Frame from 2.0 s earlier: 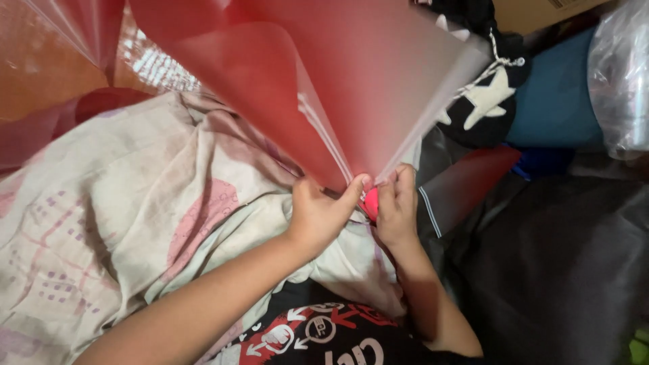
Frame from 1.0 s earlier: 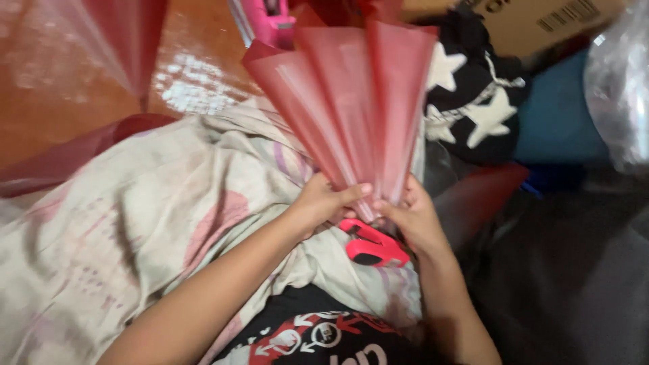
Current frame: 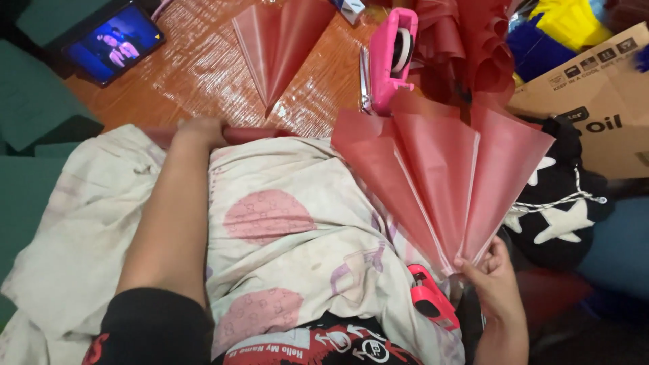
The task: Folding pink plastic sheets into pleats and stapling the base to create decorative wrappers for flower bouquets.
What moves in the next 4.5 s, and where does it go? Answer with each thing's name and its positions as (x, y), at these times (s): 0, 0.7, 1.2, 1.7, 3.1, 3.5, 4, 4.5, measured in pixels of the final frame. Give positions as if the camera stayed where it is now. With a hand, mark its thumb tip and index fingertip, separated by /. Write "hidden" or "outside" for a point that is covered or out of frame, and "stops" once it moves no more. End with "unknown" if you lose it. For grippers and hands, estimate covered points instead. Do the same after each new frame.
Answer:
pleated pink plastic fan: (441, 177) (447, 176) (457, 169) (457, 169) (457, 169) (457, 169) (457, 169) (462, 175)
pink plastic sheet cone: (223, 135) (193, 36) (459, 260) (442, 253) (593, 317) (486, 168) (403, 126) (358, 153)
left hand: (229, 146)/(226, 135) (179, 58)/(187, 49) (408, 249)/(413, 216) (391, 243)/(397, 211) (445, 336)/(457, 245) (425, 289)/(431, 244) (428, 312)/(454, 222) (403, 247)/(395, 242)
right hand: (461, 263)/(475, 233) (480, 259)/(505, 237) (469, 272)/(489, 256) (431, 271)/(433, 265) (584, 298)/(597, 297) (492, 280)/(493, 261) (413, 274)/(417, 268) (464, 270)/(462, 264)

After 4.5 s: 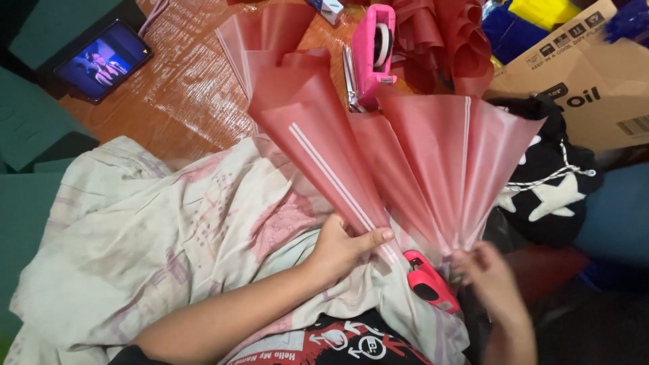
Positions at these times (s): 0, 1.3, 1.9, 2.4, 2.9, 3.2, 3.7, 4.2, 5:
pleated pink plastic fan: (446, 162) (421, 169) (414, 163) (406, 159) (401, 157) (398, 157) (389, 161) (403, 170) (416, 173)
small pink and black stapler: (429, 283) (429, 283) (429, 283) (429, 283) (429, 283) (429, 283) (429, 285) (470, 302) (421, 309)
pink plastic sheet cone: (319, 147) (321, 163) (328, 172) (320, 172) (319, 171) (317, 168) (316, 169) (346, 179) (355, 178)
left hand: (385, 235)/(379, 231) (389, 235)/(375, 225) (394, 250)/(381, 234) (383, 243)/(371, 227) (388, 241)/(373, 223) (387, 247)/(372, 227) (389, 251)/(375, 228) (411, 258)/(392, 238) (415, 259)/(415, 247)
right hand: (460, 256)/(459, 250) (413, 242)/(416, 235) (405, 243)/(407, 242) (399, 254)/(400, 243) (396, 256)/(400, 245) (394, 258)/(399, 245) (418, 321)/(428, 275) (467, 309)/(459, 279) (445, 284)/(426, 292)

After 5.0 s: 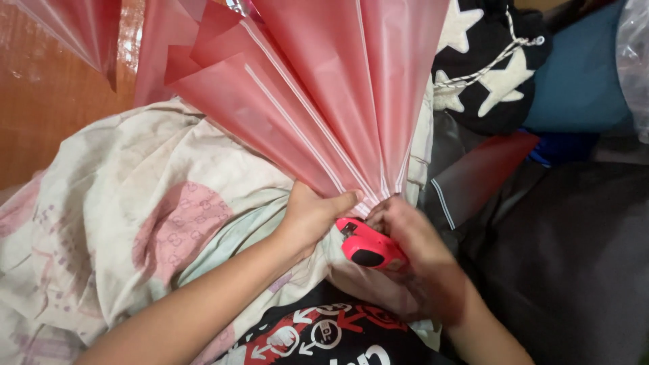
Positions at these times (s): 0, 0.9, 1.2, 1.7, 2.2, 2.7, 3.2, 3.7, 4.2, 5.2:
pleated pink plastic fan: (330, 91) (330, 94) (328, 92) (323, 91) (320, 92) (312, 89) (347, 70) (314, 55) (310, 63) (313, 75)
small pink and black stapler: (370, 246) (370, 246) (373, 232) (390, 232) (382, 226) (379, 222) (326, 266) (317, 268) stops
pink plastic sheet cone: (259, 117) (270, 115) (263, 115) (268, 115) (276, 116) (262, 114) (288, 91) hidden hidden hidden
pink plastic sheet cone: (164, 49) (164, 49) (164, 49) (164, 49) (164, 49) (164, 49) (164, 49) (164, 49) (148, 8) outside
left hand: (352, 197)/(352, 181) (362, 198)/(342, 173) (360, 197)/(342, 172) (356, 202)/(336, 176) (362, 204)/(339, 175) (366, 201)/(338, 173) (353, 179)/(352, 167) (322, 169)/(316, 172) (162, 57)/(123, 27) outside
right hand: (389, 216)/(371, 227) (376, 200)/(376, 211) (352, 247)/(365, 213) (404, 205)/(383, 212) (393, 189)/(381, 221) (390, 192)/(379, 216) (341, 266)/(346, 204) (356, 188)/(352, 174) (353, 186)/(348, 174) (353, 178)/(359, 178)

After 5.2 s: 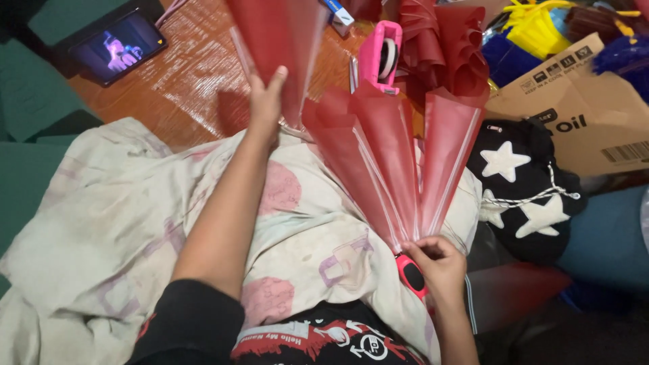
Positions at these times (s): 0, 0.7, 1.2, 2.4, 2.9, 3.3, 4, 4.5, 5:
pleated pink plastic fan: (401, 162) (440, 156) (429, 171) (424, 179) (418, 174) (422, 171) (418, 173) stops
pink plastic sheet cone: (279, 51) (346, 169) (347, 165) (354, 171) (353, 168) (345, 160) stops
left hand: (281, 71)/(256, 63) (348, 194)/(336, 182) (337, 178)/(325, 180) (378, 237)/(359, 207) (385, 251)/(362, 209) (382, 250)/(359, 208) (387, 243)/(360, 208) (377, 250)/(359, 213) (381, 249)/(359, 209)
right hand: (409, 247)/(414, 248) (451, 244)/(454, 247) (408, 256)/(414, 256) (395, 261)/(399, 243) (393, 262)/(400, 241) (391, 260)/(397, 240) (385, 262)/(395, 242) stops

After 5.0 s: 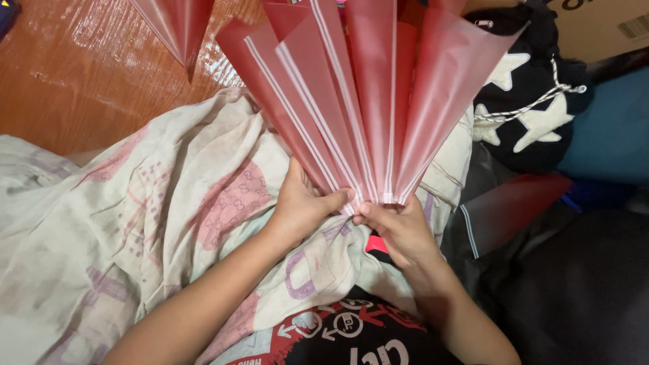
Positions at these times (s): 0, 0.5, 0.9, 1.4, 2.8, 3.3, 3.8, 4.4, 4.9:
pleated pink plastic fan: (380, 96) (372, 97) (370, 97) (370, 94) (333, 86) (347, 87) (355, 71) (339, 88) (334, 90)
small pink and black stapler: (377, 246) (396, 239) (413, 229) (397, 224) (390, 215) (406, 218) stops
pink plastic sheet cone: (279, 101) (281, 94) (280, 90) (285, 86) (230, 99) (251, 87) (265, 52) (241, 105) (237, 110)
pink plastic sheet cone: (176, 26) (176, 26) (176, 26) (176, 26) (176, 26) (176, 26) (176, 26) outside outside
left hand: (351, 197)/(322, 154) (354, 190)/(335, 153) (367, 192)/(331, 151) (369, 189)/(330, 148) (330, 184)/(296, 152) (326, 173)/(312, 144) (223, 75)/(227, 55) (188, 17)/(180, 15) (191, 17)/(184, 9)
right hand: (361, 209)/(369, 187) (385, 254)/(395, 232) (410, 248)/(425, 202) (413, 196)/(384, 212) (390, 216)/(390, 196) (391, 221)/(383, 231) (354, 165)/(344, 178) (355, 178)/(345, 181) (355, 179)/(346, 186)

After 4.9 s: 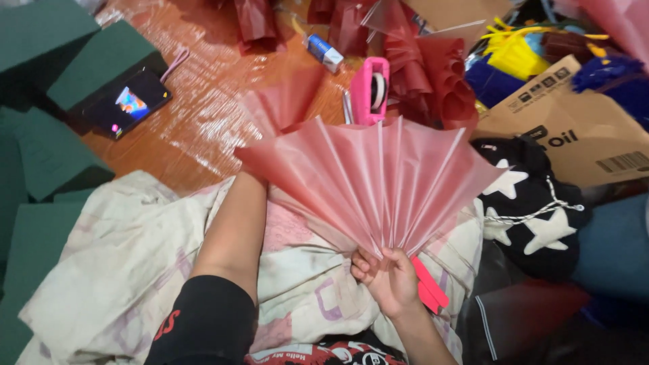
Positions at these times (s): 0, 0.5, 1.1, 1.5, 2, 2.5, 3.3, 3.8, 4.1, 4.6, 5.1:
pleated pink plastic fan: (375, 177) (370, 179) (378, 179) (382, 182) (361, 180) (355, 181) (352, 187) (349, 186) (347, 186) (350, 192) (368, 187)
pink plastic sheet cone: (299, 182) (290, 179) (294, 173) (302, 173) (291, 174) (282, 173) (280, 176) (285, 175) (287, 175) (298, 180) (314, 170)
pink plastic sheet cone: (281, 101) (290, 96) (250, 112) (229, 207) (277, 213) (256, 206) (254, 203) (255, 202) (256, 204) (270, 205) (295, 199)
left hand: (274, 116)/(271, 110) (271, 123)/(269, 120) (213, 115)/(204, 111) (285, 276)/(280, 258) (325, 285)/(326, 275) (324, 279)/(323, 264) (332, 277)/(323, 265) (332, 280)/(325, 270) (334, 276)/(326, 268) (340, 279)/(330, 256) (357, 276)/(346, 260)
right hand: (385, 249)/(377, 254) (389, 246)/(379, 253) (394, 251)/(386, 259) (397, 247)/(388, 254) (353, 270)/(337, 271) (350, 276)/(340, 284) (349, 277)/(347, 286) (344, 278)/(343, 280) (344, 281)/(345, 285) (354, 283)/(356, 282) (388, 296)/(421, 254)

